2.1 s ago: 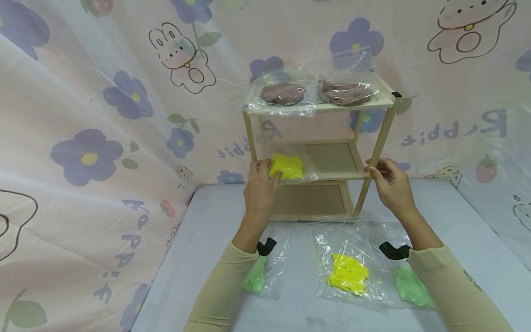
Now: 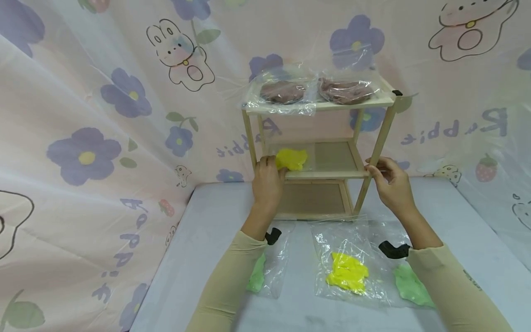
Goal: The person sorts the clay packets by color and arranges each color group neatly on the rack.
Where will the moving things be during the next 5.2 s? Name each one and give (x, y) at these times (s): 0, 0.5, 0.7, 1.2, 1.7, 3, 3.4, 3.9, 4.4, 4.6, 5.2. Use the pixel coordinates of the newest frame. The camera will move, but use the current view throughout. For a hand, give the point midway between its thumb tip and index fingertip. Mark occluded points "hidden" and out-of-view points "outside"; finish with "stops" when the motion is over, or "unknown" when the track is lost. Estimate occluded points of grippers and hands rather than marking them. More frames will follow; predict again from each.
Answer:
yellow clay packet: (348, 273) (348, 273) (348, 273) (348, 273) (348, 273) (341, 271) (336, 265) (336, 265) (338, 264) (341, 263) (344, 262)
left hand: (283, 164) (279, 167) (276, 169) (264, 167) (256, 156) (262, 156) stops
right hand: (371, 165) (371, 165) (371, 168) (376, 190) (372, 231) (354, 281) (348, 272) (346, 273) (349, 268) (351, 268) (356, 263)

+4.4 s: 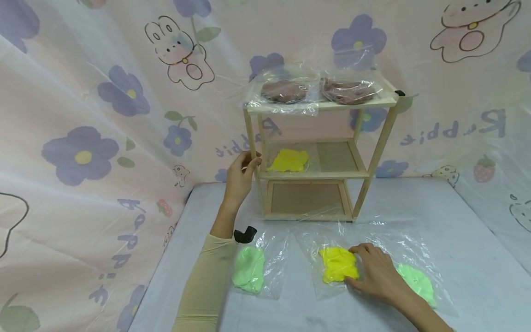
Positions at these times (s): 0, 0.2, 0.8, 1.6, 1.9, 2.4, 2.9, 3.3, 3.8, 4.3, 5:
yellow clay packet: (339, 265) (341, 264) (345, 263) (352, 260) (355, 258) (359, 227) (356, 189) (347, 173) (344, 154) (333, 155) (334, 157)
right hand: (349, 269) (352, 268) (356, 263) (369, 259) (375, 258) (383, 232) (378, 196) (367, 178) (358, 157) (346, 155) (347, 164)

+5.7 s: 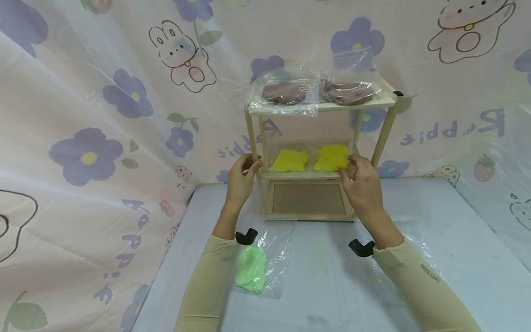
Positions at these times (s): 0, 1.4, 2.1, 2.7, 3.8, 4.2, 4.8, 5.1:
light green clay packet: (406, 281) (406, 281) (406, 281) (406, 281) (410, 281) (410, 282) (391, 281) (379, 275)
right hand: (347, 164) (369, 200) (398, 231) (416, 262) (424, 289) (422, 288) (401, 287) (388, 281)

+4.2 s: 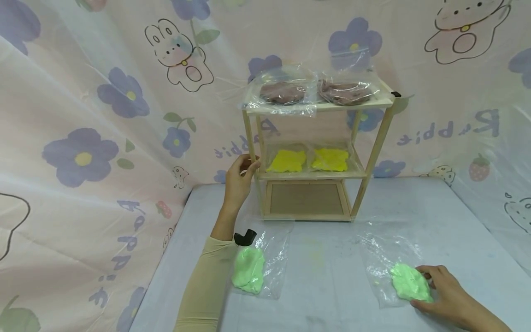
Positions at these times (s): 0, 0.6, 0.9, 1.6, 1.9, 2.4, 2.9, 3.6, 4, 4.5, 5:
light green clay packet: (410, 283) (391, 283) (378, 277) (355, 261) (344, 248) (335, 222) (332, 209) (331, 204) (330, 203) (328, 208) (329, 203)
right hand: (419, 287) (399, 287) (385, 281) (364, 264) (353, 250) (344, 228) (342, 213) (340, 208) (339, 208) (337, 212) (338, 207)

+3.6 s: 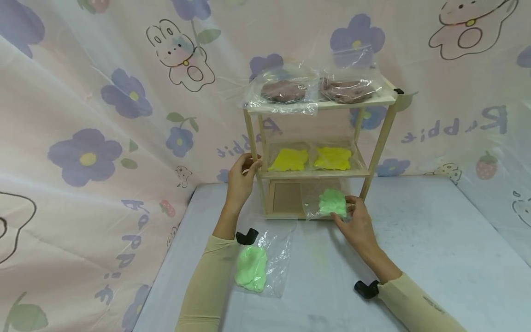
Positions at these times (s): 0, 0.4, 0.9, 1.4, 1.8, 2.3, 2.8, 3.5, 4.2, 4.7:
right hand: (343, 207) (342, 207) (340, 211) (341, 206) (341, 205) (342, 207) (343, 206) (350, 205) (369, 189) (385, 165)

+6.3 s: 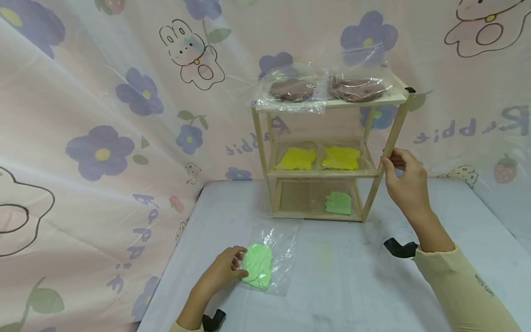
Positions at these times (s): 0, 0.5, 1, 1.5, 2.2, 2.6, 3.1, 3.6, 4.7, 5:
light green clay packet: (257, 266) (258, 266) (265, 269) (271, 266) (271, 255) (275, 240) (286, 221) (293, 209) (299, 195) (298, 195)
left hand: (249, 265) (249, 267) (256, 268) (261, 260) (263, 251) (266, 240) (276, 224) (284, 214) (292, 198) (292, 201)

